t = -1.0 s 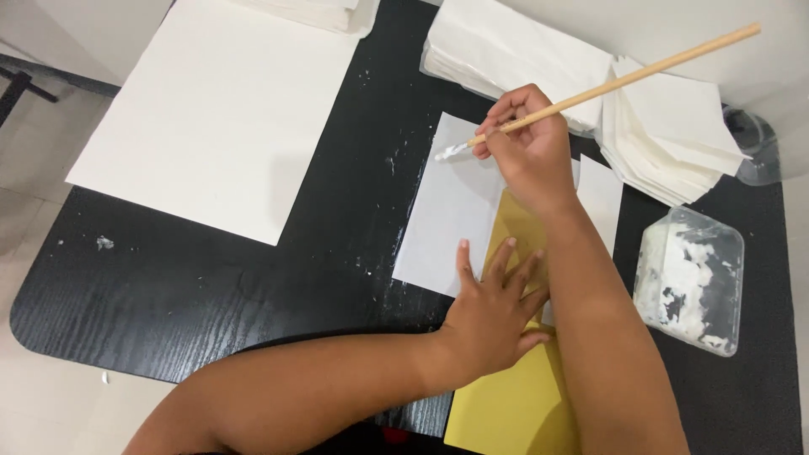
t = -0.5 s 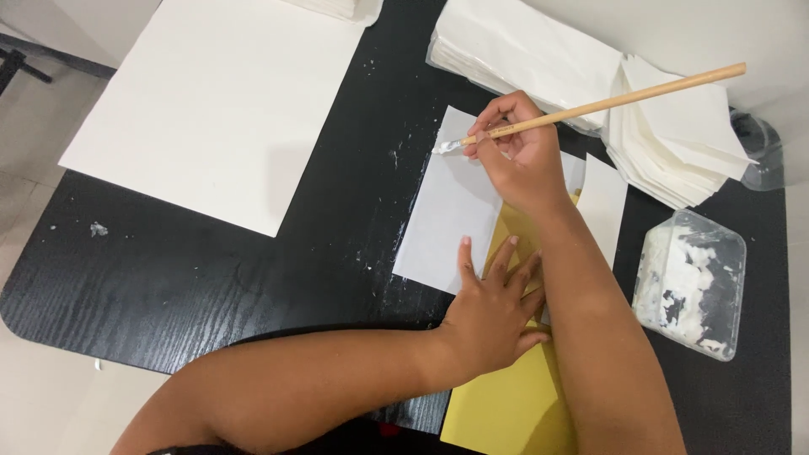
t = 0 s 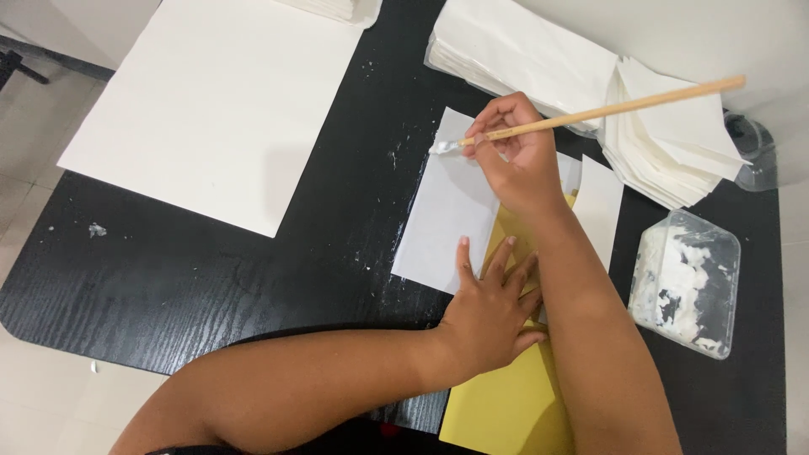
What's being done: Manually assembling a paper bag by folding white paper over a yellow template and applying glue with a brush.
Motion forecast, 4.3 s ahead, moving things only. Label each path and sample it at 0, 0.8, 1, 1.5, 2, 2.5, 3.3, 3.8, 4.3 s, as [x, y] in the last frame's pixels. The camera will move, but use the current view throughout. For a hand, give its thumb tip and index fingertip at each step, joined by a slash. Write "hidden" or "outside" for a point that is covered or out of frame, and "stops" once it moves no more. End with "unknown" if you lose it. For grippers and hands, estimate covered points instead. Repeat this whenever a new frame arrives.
long wooden glue brush: [588, 115] [578, 114] [585, 119] [566, 102] [571, 80] [587, 109] [580, 100] [576, 98] [587, 97]
right hand: [473, 135]/[476, 129] [465, 150]/[467, 143] [473, 140]/[476, 132] [462, 152]/[463, 143] [473, 118]/[481, 120] [483, 113]/[491, 114] [471, 130]/[477, 126] [467, 136]/[468, 125] [486, 121]/[491, 106]

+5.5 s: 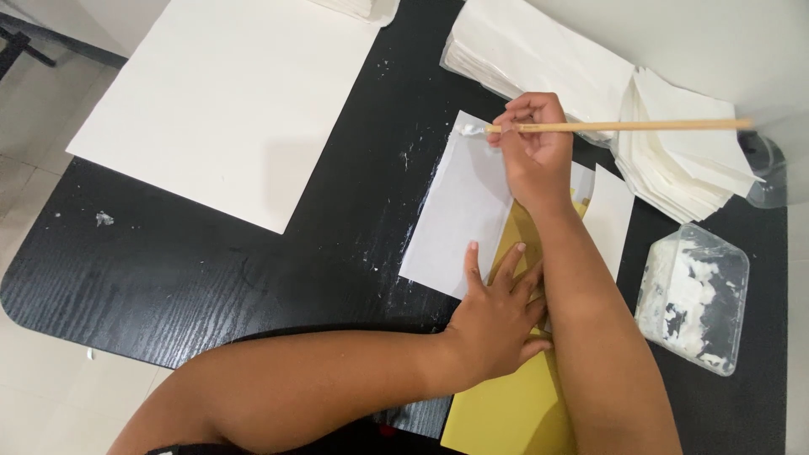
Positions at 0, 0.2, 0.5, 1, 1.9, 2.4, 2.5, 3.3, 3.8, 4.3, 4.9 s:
long wooden glue brush: [607, 125] [609, 113] [600, 120] [594, 123] [599, 141] [605, 123] [595, 125] [598, 138] [545, 132] [520, 125] outside
right hand: [503, 118]/[508, 111] [501, 123]/[507, 115] [506, 109]/[507, 108] [502, 109]/[501, 107] [514, 110]/[516, 106] [506, 114]/[508, 108] [506, 106]/[507, 105] [485, 147]/[483, 141] [445, 202]/[434, 198] [424, 226]/[413, 203] outside

